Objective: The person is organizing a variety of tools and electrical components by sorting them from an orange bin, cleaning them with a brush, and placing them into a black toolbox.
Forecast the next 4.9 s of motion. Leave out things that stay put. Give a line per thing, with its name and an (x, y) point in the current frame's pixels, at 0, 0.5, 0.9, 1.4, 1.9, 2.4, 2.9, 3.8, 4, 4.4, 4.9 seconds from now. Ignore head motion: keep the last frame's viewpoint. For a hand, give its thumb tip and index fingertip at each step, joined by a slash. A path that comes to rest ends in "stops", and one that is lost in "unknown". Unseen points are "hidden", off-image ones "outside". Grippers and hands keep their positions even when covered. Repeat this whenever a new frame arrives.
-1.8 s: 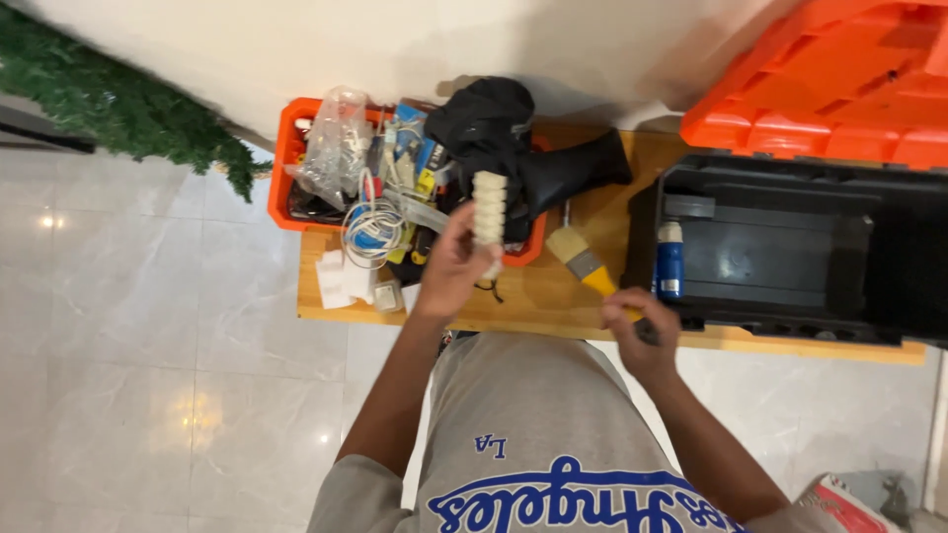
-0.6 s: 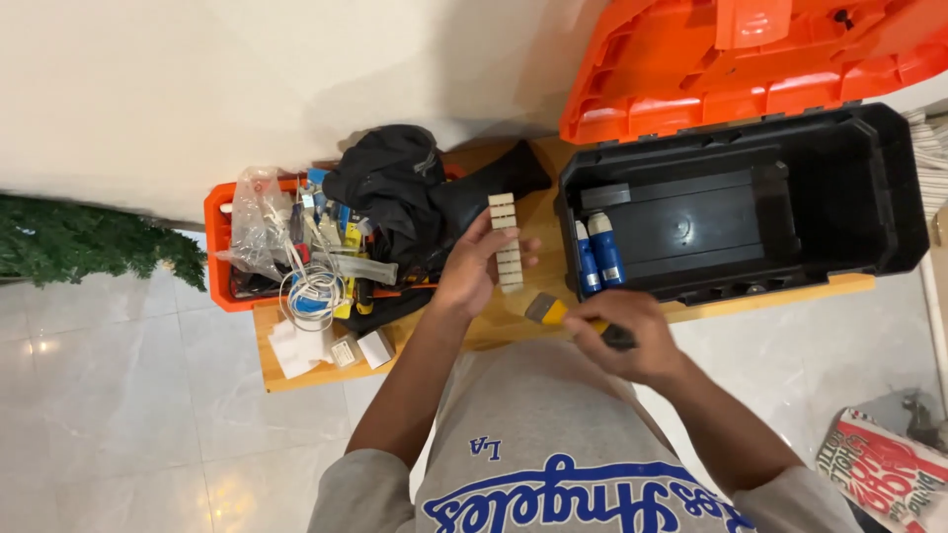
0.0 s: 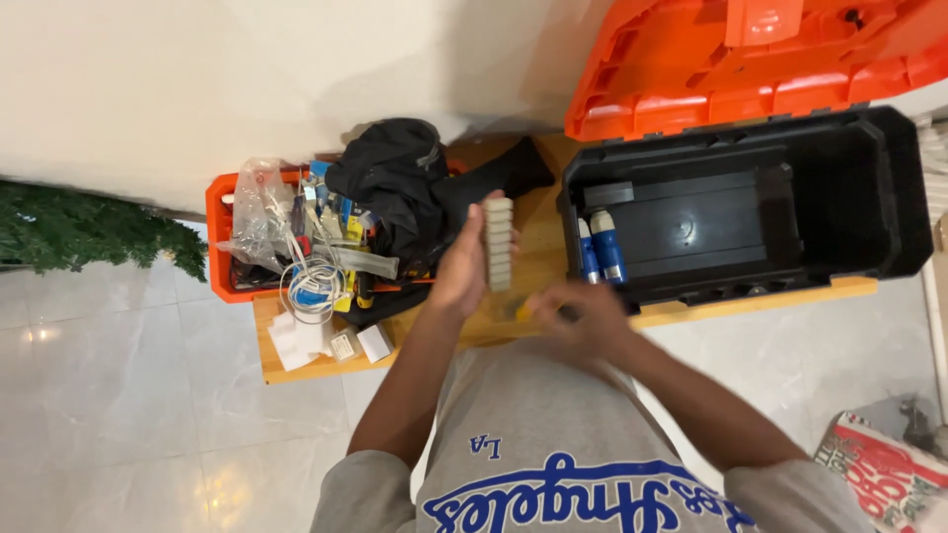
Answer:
white terminal block strip: (499, 243) (474, 240) (473, 250) (488, 265) (480, 268) (501, 270) (553, 275) (681, 217) (695, 214) (638, 249) (628, 250)
yellow-handled paintbrush: (527, 311) (561, 271) (580, 260) (542, 291) (551, 268) (593, 255) (674, 252) (732, 220) (723, 202) (703, 255) (687, 252)
left hand: (475, 206)/(498, 195) (466, 214)/(482, 213) (474, 214)/(491, 215) (482, 233)/(521, 206) (472, 237)/(510, 203) (495, 247)/(521, 216) (562, 258)/(582, 232) (666, 199)/(661, 169) (638, 194)/(618, 165) (533, 241)/(526, 224) (398, 318)/(391, 309)
right hand: (530, 311)/(533, 312) (566, 292)/(573, 299) (602, 267)/(597, 271) (555, 275)/(562, 299) (569, 263)/(567, 280) (611, 238)/(606, 267) (713, 223)/(693, 247) (690, 229)/(686, 215) (694, 224)/(695, 220) (642, 248)/(653, 256) (622, 257)/(641, 260)

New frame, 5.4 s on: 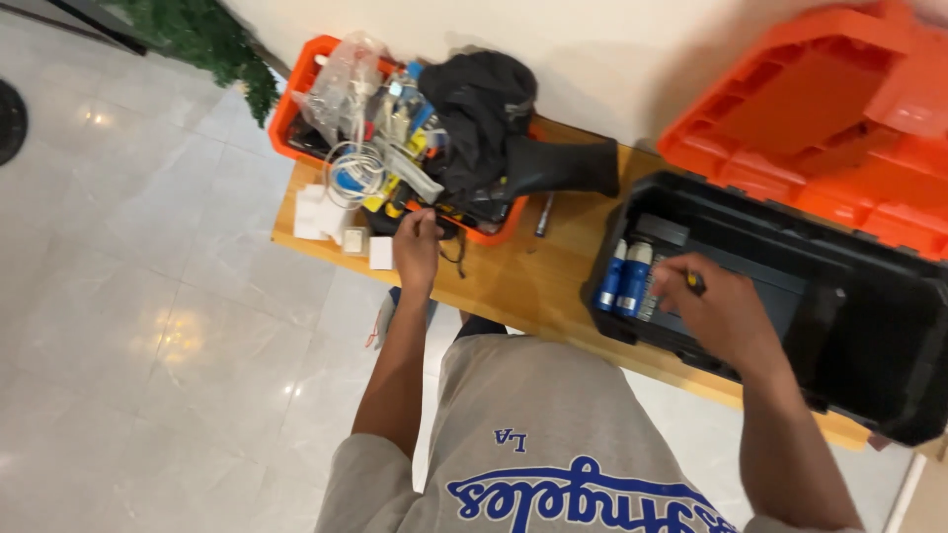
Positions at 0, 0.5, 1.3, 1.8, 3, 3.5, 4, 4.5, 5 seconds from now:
yellow-handled paintbrush: (693, 281) (536, 300) (522, 289) (503, 270) (555, 325) (595, 300) (573, 190) (579, 206) (529, 339)
wire stripper in blue package: (393, 130) (393, 130) (411, 102) (392, 66) (573, 146) (500, 171) (500, 234) (490, 216) (490, 215)
left hand: (428, 215)/(431, 212) (418, 138)/(412, 108) (431, 62)/(425, 61) (425, 10)/(429, 10) (540, 135)/(586, 134) (457, 147)/(545, 153) (475, 218)/(527, 223) (444, 191)/(525, 199) (469, 191)/(507, 196)
right hand: (659, 275)/(654, 271) (510, 298)/(502, 285) (497, 281)/(500, 271) (476, 260)/(480, 256) (595, 265)/(585, 276) (649, 292)/(610, 290) (592, 224)/(601, 227) (584, 249)/(591, 238) (554, 353)/(559, 368)

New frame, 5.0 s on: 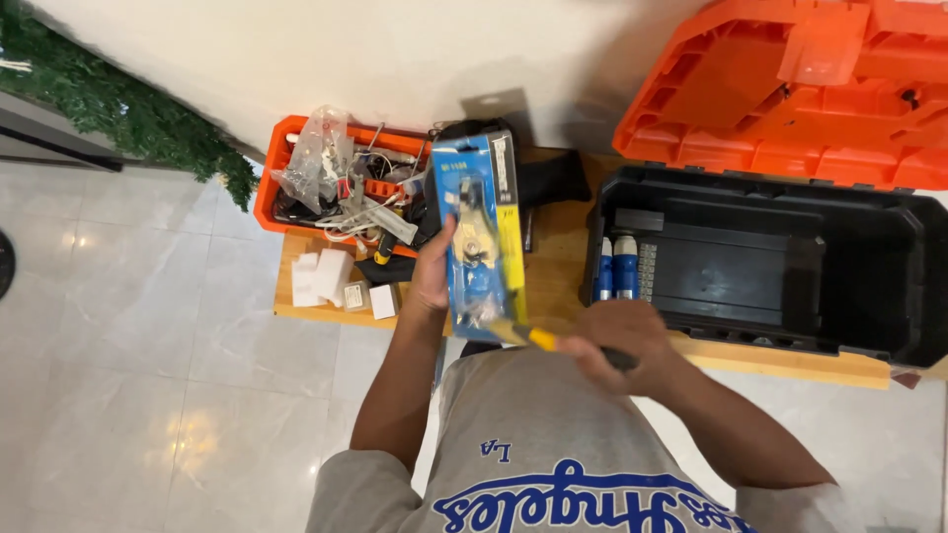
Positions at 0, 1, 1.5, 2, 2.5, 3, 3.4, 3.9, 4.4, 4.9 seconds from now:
yellow-handled paintbrush: (544, 339) (618, 252) (749, 241) (845, 225) (835, 256) (848, 263) (834, 263) (781, 273) (739, 240) (599, 272)
wire stripper in blue package: (480, 237) (501, 249) (654, 214) (785, 254) (731, 278) (733, 280) (725, 279) (697, 293) (707, 289) (707, 289)
left hand: (455, 219)/(491, 217) (486, 220)/(492, 224) (628, 190)/(631, 182) (652, 240)/(653, 222) (660, 251)/(662, 237) (675, 255)/(659, 261) (659, 266)/(664, 247) (648, 278)/(650, 272) (657, 266)/(638, 293) (465, 273)/(467, 278)
right hand: (569, 345)/(578, 360) (639, 198)/(624, 236) (703, 229)/(700, 208) (819, 226)/(809, 231) (742, 251)/(749, 251) (751, 253)/(751, 257) (739, 252)/(733, 255) (701, 267)/(692, 259) (718, 242)/(720, 239) (570, 279)/(572, 263)

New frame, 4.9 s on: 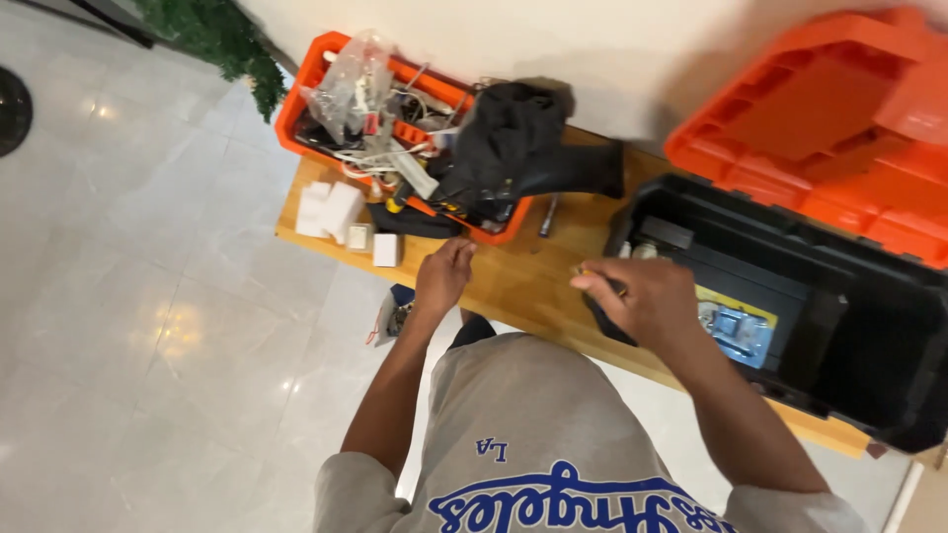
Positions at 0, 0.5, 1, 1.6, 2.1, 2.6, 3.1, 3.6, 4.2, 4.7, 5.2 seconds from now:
yellow-handled paintbrush: (610, 283) (512, 266) (530, 268) (557, 263) (552, 269) (557, 284) (549, 281) (536, 268) (542, 267) (544, 271) (538, 275)
black cloth: (504, 136) (504, 136) (515, 102) (503, 62) (592, 61) (626, 131) (590, 139) stops
black foot pedal with cord: hidden hidden hidden (452, 156) (452, 156) (452, 156) (452, 156) (452, 156) (452, 156) (456, 160) (442, 131)
left hand: (473, 246)/(474, 251) (496, 190)/(472, 127) (495, 90)/(501, 91) (475, 55)/(488, 56) (562, 47)/(579, 45) (608, 118)/(612, 116) (487, 172)/(494, 156) (393, 131)/(378, 117) (474, 215)/(460, 159) (464, 203)/(467, 150) (449, 172)/(450, 126)
right hand: (579, 282)/(585, 267) (508, 294)/(510, 273) (521, 292)/(527, 276) (545, 289)/(551, 271) (537, 298)/(539, 285) (546, 310)/(546, 296) (534, 304)/(533, 297) (519, 297)/(522, 283) (524, 295)/(530, 282) (526, 296)/(531, 284) (515, 306)/(531, 285)

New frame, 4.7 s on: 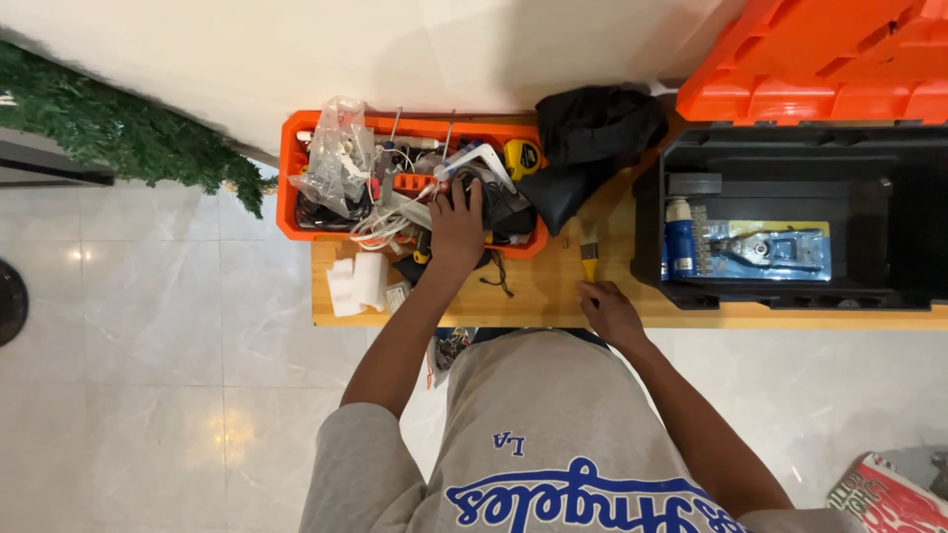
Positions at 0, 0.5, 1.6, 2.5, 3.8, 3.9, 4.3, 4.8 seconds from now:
yellow-handled paintbrush: (590, 266) (592, 276) (596, 265) (644, 213) (614, 342) (617, 343) (665, 308) (628, 345)
black foot pedal with cord: (498, 207) (493, 194) (500, 237) (487, 320) (532, 340) (539, 341) (582, 319) (545, 319)
left hand: (489, 231)/(475, 180) (472, 211)/(455, 166) (493, 267)/(509, 214) (473, 304)/(502, 248) (473, 345)/(513, 329) (481, 341)/(517, 325) (521, 311)/(596, 246) (502, 280)/(562, 260)
right hand: (583, 298)/(580, 283) (582, 314)/(588, 287) (614, 287)/(614, 271) (668, 225)/(660, 222) (577, 327)/(576, 313) (578, 327)/(577, 313) (613, 285)/(621, 272) (580, 335)/(583, 314)

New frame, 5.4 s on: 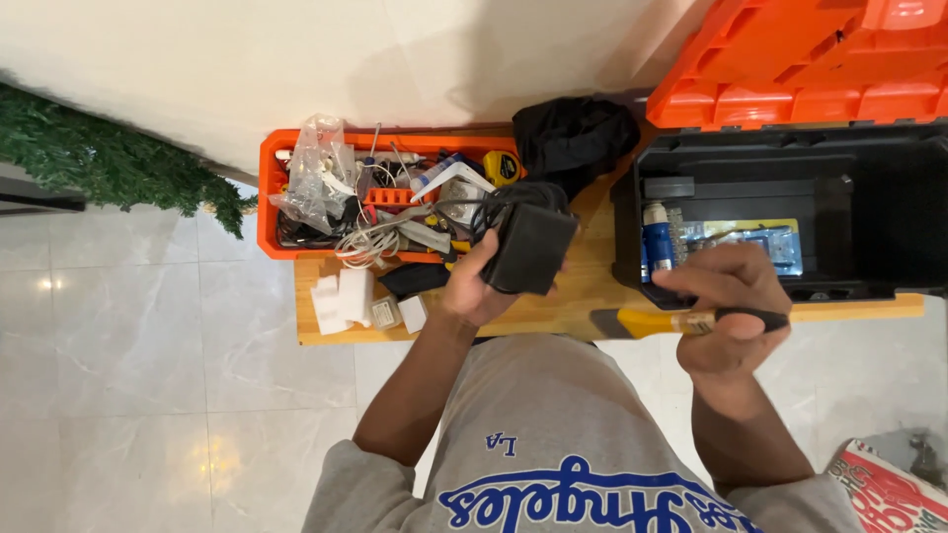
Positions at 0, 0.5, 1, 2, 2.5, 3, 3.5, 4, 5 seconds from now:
yellow-handled paintbrush: (649, 321) (646, 201) (573, 270) (576, 309) (581, 303) (554, 275) (645, 292) (608, 306) (580, 313)
black foot pedal with cord: (529, 249) (524, 235) (513, 219) (555, 246) (566, 253) (522, 248) (494, 262) (526, 270) (513, 287)
left hand: (492, 230)/(556, 218) (508, 232)/(528, 206) (539, 255)/(502, 180) (528, 272)/(527, 227) (496, 210)/(498, 204) (534, 248)/(504, 201) (464, 220)/(510, 211) (517, 230)/(548, 225) (495, 252)/(539, 240)
right hand: (748, 323)/(664, 275) (680, 216)/(657, 226) (591, 294)/(588, 294) (566, 250)/(553, 271) (563, 234)/(571, 258) (512, 295)/(534, 244) (623, 267)/(616, 280) (579, 258)/(587, 231) (549, 248)/(545, 251)

